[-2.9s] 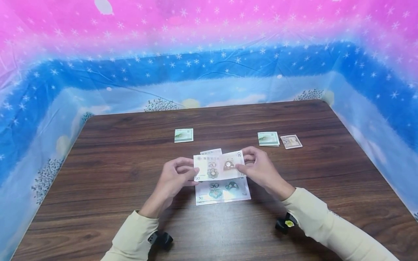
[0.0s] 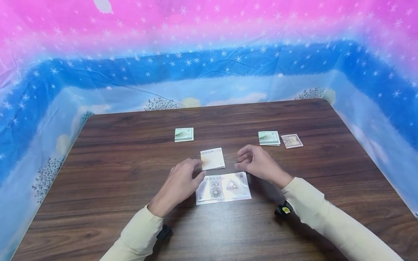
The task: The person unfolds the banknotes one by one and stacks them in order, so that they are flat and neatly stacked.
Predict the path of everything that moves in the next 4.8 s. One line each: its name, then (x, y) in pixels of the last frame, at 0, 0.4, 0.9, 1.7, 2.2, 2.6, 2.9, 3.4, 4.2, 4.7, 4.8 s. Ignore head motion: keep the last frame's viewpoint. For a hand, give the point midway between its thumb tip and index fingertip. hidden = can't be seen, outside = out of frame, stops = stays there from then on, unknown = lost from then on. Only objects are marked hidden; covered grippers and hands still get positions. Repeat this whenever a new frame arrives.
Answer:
left hand: (200, 167) (205, 170) (207, 168) (210, 162) (214, 154) (213, 154) (213, 157) (213, 161) (202, 161) (199, 163) (198, 162)
right hand: (232, 160) (228, 154) (222, 153) (220, 151) (215, 151) (213, 152) (213, 154) (212, 155) (224, 154) (230, 155) (230, 156)

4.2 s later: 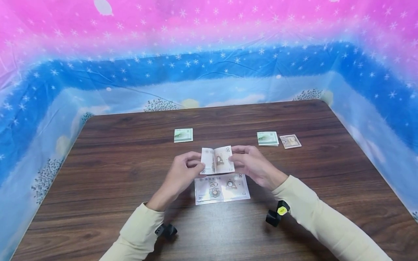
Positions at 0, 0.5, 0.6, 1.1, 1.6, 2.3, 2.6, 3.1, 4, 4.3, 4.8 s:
pale brown 20 banknote: (217, 160) (219, 163) (219, 163) (218, 165) (222, 179) (221, 186) stops
green 2 banknote: (184, 136) (184, 136) (184, 136) (184, 136) (184, 136) (184, 136) (184, 136) (184, 136) (190, 137) (201, 142) (206, 143)
left hand: (201, 161) (198, 163) (198, 163) (197, 165) (199, 176) (199, 181) (199, 180) (186, 155) (193, 148) (203, 152) (209, 154)
right hand: (223, 154) (229, 156) (229, 156) (232, 160) (234, 171) (233, 178) (234, 175) (229, 162) (217, 143) stops

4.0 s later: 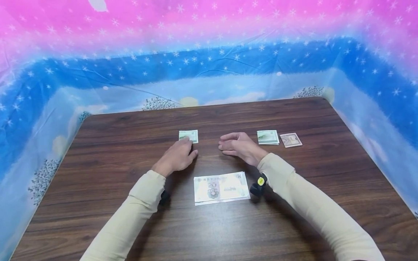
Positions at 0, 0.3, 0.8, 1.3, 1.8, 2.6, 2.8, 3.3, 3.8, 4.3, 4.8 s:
green 2 banknote: (189, 136) (200, 142) (205, 143) (210, 147) (209, 151) (214, 153) (215, 155) (217, 165) (219, 184) stops
left hand: (192, 148) (202, 151) (209, 153) (208, 143) (207, 149) (199, 153) (196, 154) (195, 162) (200, 180) (200, 182) (197, 169)
right hand: (216, 142) (215, 142) (214, 141) (209, 146) (205, 151) (221, 150) (226, 151) (230, 159) (233, 178) (233, 178) (249, 154)

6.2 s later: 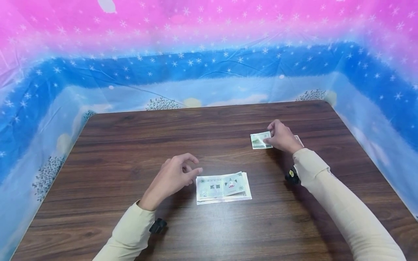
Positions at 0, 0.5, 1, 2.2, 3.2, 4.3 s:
green 2 banknote: (261, 141) (238, 151) (222, 156) (221, 160) (222, 183) (223, 185)
left hand: (197, 166) (215, 162) (223, 159) (214, 159) (203, 176) (197, 167)
right hand: (259, 135) (236, 146) (217, 155) (218, 155) (232, 174) (250, 157)

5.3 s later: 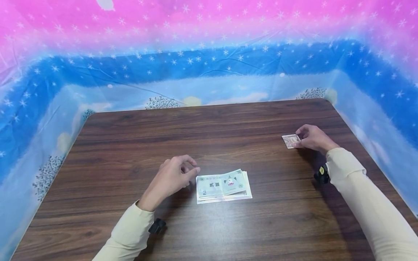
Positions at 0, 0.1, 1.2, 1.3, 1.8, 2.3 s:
small brown banknote: (292, 141) (291, 142) (239, 156) (234, 157) (224, 158) (225, 162)
left hand: (195, 167) (195, 167) (222, 163) (224, 162) (224, 161) (217, 162)
right hand: (287, 140) (287, 140) (236, 153) (231, 155) (219, 157) (220, 159)

